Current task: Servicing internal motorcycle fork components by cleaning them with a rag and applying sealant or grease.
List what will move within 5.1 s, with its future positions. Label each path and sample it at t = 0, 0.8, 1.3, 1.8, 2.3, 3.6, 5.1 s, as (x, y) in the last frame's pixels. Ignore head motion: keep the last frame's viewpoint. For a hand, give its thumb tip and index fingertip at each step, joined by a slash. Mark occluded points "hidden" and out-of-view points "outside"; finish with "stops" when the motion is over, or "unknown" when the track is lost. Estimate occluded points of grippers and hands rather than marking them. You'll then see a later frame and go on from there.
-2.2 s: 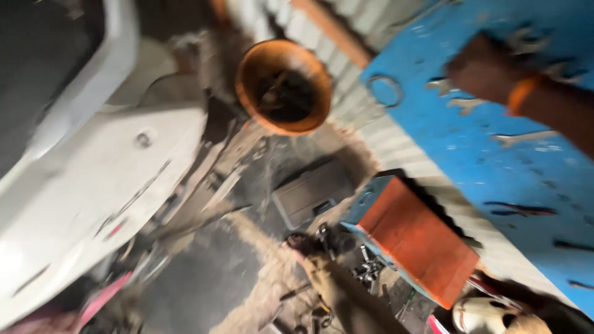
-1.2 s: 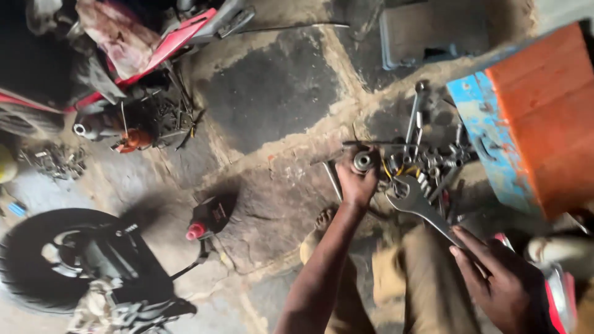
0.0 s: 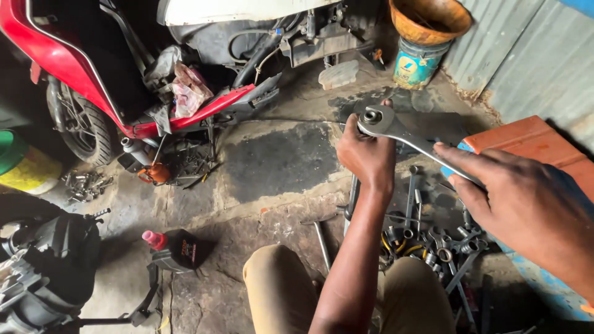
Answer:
large open-ended steel wrench: (436, 153) (364, 144) (464, 145) (313, 136) (465, 121) (458, 149) outside
chrome motorcycle fork tube: (357, 176) (399, 198) (365, 173) (364, 176) (370, 172) (370, 165) (350, 183)
small threaded metal fork cap: (372, 116) (426, 171) (381, 108) (388, 106) (381, 105) (385, 94) hidden
left hand: (386, 108)/(371, 119) (441, 211)/(447, 186) (396, 130)/(398, 125) (411, 136)/(407, 129) (396, 111)/(397, 110) (387, 124)/(382, 126) (327, 129)/(330, 145)
right hand: (455, 182)/(441, 144) (345, 119)/(343, 120) (482, 125)/(483, 124) (327, 132)/(336, 130) (455, 101)/(449, 103) (447, 132)/(423, 124) outside

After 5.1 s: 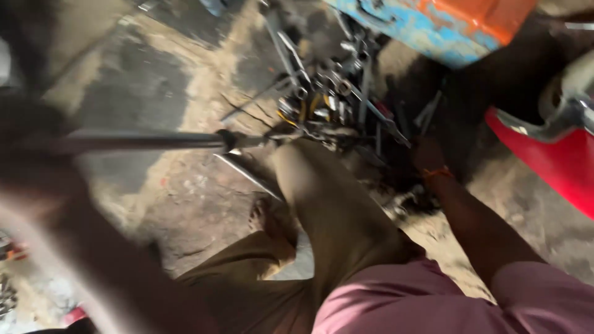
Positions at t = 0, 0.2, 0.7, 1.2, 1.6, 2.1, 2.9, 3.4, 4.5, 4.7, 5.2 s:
large open-ended steel wrench: (394, 128) (391, 144) stops
chrome motorcycle fork tube: (148, 142) (152, 161) (64, 170) (72, 177) (108, 159) (89, 165) (91, 159) (84, 166) (85, 162) (87, 159) (92, 156)
dirty grey rag: (408, 199) (408, 199) (383, 96) (301, 90) stops
left hand: outside/(51, 132) (53, 143)/(93, 148) outside outside outside outside outside outside outside outside outside
right hand: (412, 151)/(417, 148) (399, 188)/(413, 190) (397, 78)/(401, 81) outside outside outside outside outside outside outside outside

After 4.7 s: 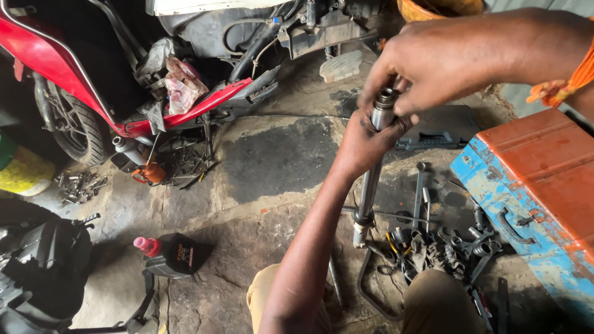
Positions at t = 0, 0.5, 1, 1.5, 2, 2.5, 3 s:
chrome motorcycle fork tube: (370, 181) (368, 182) (371, 184) (377, 182) (403, 177) (425, 178) outside
small threaded metal fork cap: (386, 96) (383, 97) (387, 94) (469, 42) (398, 202) hidden hidden
left hand: (414, 121)/(395, 129) (413, 119)/(397, 124) (417, 122)/(400, 127) (421, 122)/(396, 132) (430, 130)/(403, 135) (487, 136)/(456, 131) (470, 117)/(464, 94)
right hand: (391, 115)/(367, 96) (366, 110)/(370, 77) (387, 100)/(383, 82) (483, 62)/(471, 41) (377, 206)/(383, 190) (374, 202)/(385, 213) outside

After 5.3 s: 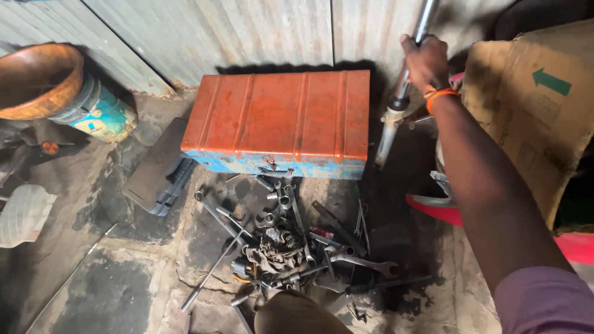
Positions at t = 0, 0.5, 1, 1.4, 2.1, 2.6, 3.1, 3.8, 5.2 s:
chrome motorcycle fork tube: (411, 60) (386, 61) (382, 194) stops
small threaded metal fork cap: hidden hidden hidden (302, 177) outside outside outside outside hidden
dirty grey rag: (277, 255) (277, 255) (277, 255) (277, 255) (277, 255) (277, 255) (277, 255) (277, 255) outside
right hand: (401, 38)/(407, 55) (367, 63)/(378, 68) (393, 55)/(410, 54) (310, 180)/(302, 173) (265, 250)/(263, 234) (296, 268)/(285, 258) (413, 315)/(416, 281) (363, 318)/(358, 295) outside

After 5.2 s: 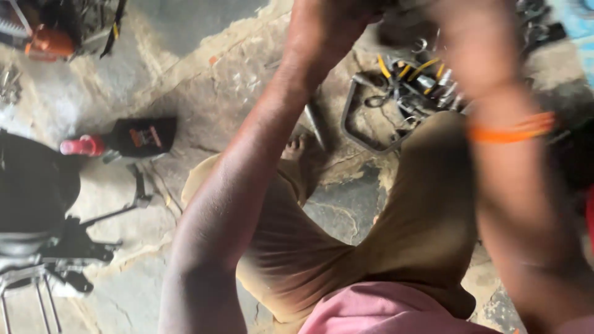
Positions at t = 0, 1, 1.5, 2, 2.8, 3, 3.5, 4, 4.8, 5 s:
dirty grey rag: (408, 23) (360, 37) outside (318, 6) (268, 68) (280, 72) (299, 87) (349, 9) (351, 23) (355, 60)
right hand: (403, 9)/(396, 4) (347, 12)/outside outside outside (285, 86)/(273, 59) (291, 95)/(276, 51) (294, 65)/(293, 33) (354, 20)/(372, 3) (344, 69)/(350, 30) (352, 50)/(360, 12)

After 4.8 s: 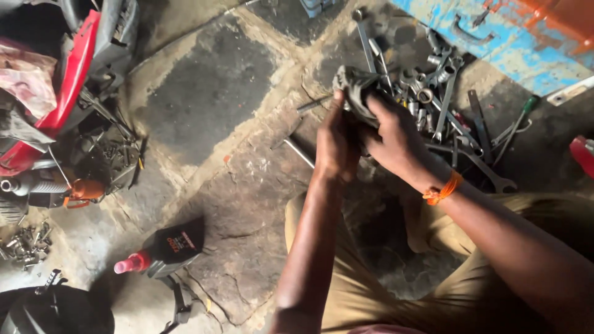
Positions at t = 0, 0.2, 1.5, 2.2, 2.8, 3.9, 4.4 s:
small threaded metal fork cap: hidden hidden (316, 122) (269, 129) (317, 130) (338, 125) (331, 126)
dirty grey rag: (360, 95) (373, 118) (402, 83) (449, 42) (357, 152) (363, 160) (367, 123)
left hand: (335, 95)/(359, 90) (356, 97)/(353, 79) (305, 122)/(304, 103) (262, 129)/(261, 120) (326, 138)/(316, 121) (351, 143)/(343, 117) (339, 135)/(326, 118)
right hand: (360, 129)/(357, 100) (365, 113)/(362, 86) (404, 83)/(408, 57) (444, 28)/(463, 23) (356, 107)/(355, 108) (355, 124)/(357, 132) (372, 87)/(367, 90)

